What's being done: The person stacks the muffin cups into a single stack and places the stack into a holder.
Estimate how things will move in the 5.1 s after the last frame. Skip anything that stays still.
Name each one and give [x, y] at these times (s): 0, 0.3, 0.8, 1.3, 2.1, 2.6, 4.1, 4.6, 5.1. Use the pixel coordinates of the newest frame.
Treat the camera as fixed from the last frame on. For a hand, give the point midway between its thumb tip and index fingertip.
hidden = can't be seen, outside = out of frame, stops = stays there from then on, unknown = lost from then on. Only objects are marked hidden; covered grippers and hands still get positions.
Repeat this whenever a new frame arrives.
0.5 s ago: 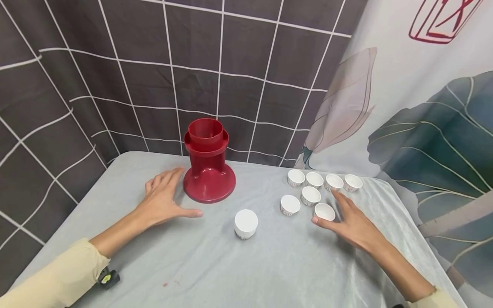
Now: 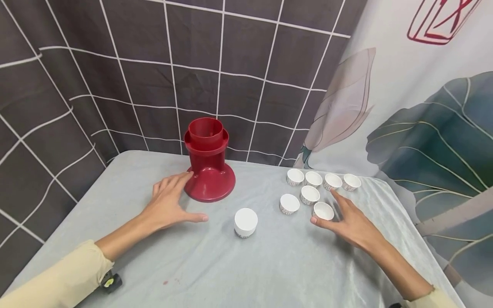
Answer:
white paper muffin cup: [324, 212] [324, 212] [324, 212] [324, 212] [322, 212] [321, 212] [296, 211] [280, 213] [270, 210]
left hand: [202, 194] [209, 197] [223, 207] [240, 213] [252, 222] stops
right hand: [326, 203] [325, 206] [325, 212] [326, 209] [323, 213] [322, 213] [298, 211] [281, 214] [270, 211]

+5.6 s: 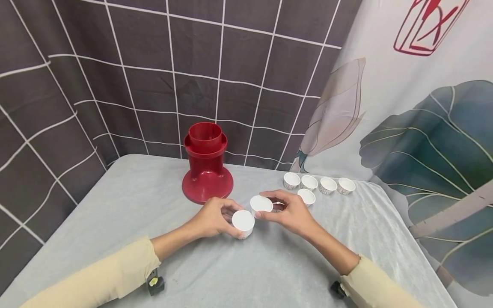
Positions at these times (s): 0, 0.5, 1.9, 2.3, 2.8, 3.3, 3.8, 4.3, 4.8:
white paper muffin cup: [261, 205] [249, 211] [244, 220] stops
right hand: [262, 207] [249, 212] [246, 222] [246, 223] [246, 223] [246, 222] [248, 219] [252, 216] [255, 214]

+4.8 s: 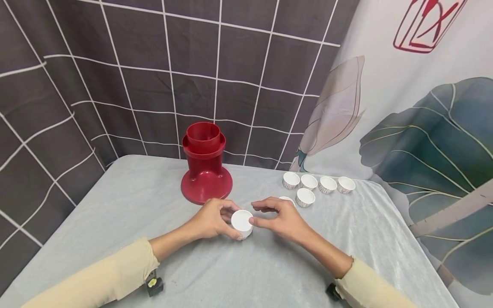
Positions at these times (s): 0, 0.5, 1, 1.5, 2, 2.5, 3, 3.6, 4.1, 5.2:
right hand: [254, 214] [260, 208] [266, 205] [269, 205] [271, 204] [276, 202] [280, 199] [284, 199] [285, 202] [281, 203]

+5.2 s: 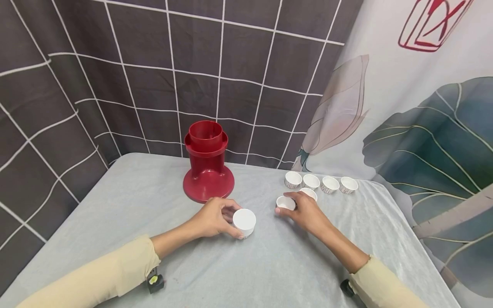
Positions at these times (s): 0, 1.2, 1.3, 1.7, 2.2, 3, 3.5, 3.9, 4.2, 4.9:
white paper muffin cup: [286, 204] [272, 203] [271, 202] [268, 202] [266, 201] [261, 201] [258, 201] [253, 203] [248, 208] [246, 214]
right hand: [282, 203] [271, 201] [269, 201] [266, 201] [264, 200] [259, 198] [257, 199] [250, 202] [245, 207] [243, 215]

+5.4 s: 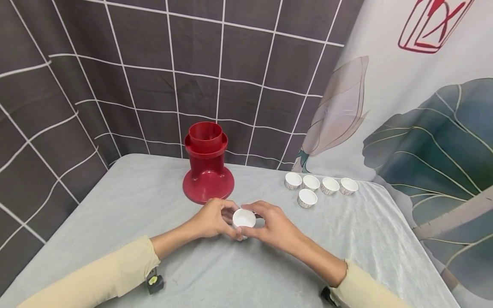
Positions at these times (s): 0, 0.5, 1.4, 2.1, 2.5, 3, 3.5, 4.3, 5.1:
right hand: [242, 220] [243, 221] [242, 223] [243, 221] [252, 213] [262, 204] [266, 201] [274, 197] [279, 192]

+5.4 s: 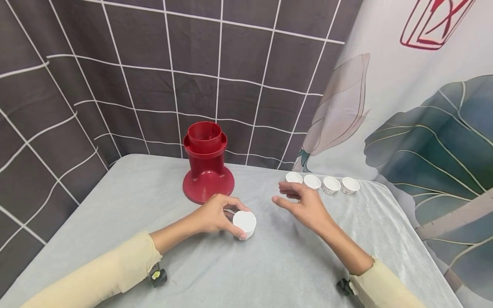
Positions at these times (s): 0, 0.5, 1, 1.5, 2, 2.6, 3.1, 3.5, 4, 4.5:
white paper muffin cup: [308, 198] [308, 198] [308, 198] [308, 198] [308, 198] [308, 198] [307, 198] [306, 198] [304, 197] [295, 195]
right hand: [280, 193] [281, 192] [287, 189] [294, 184] [305, 180] [310, 188] [308, 196] [307, 198] [303, 195] [294, 193]

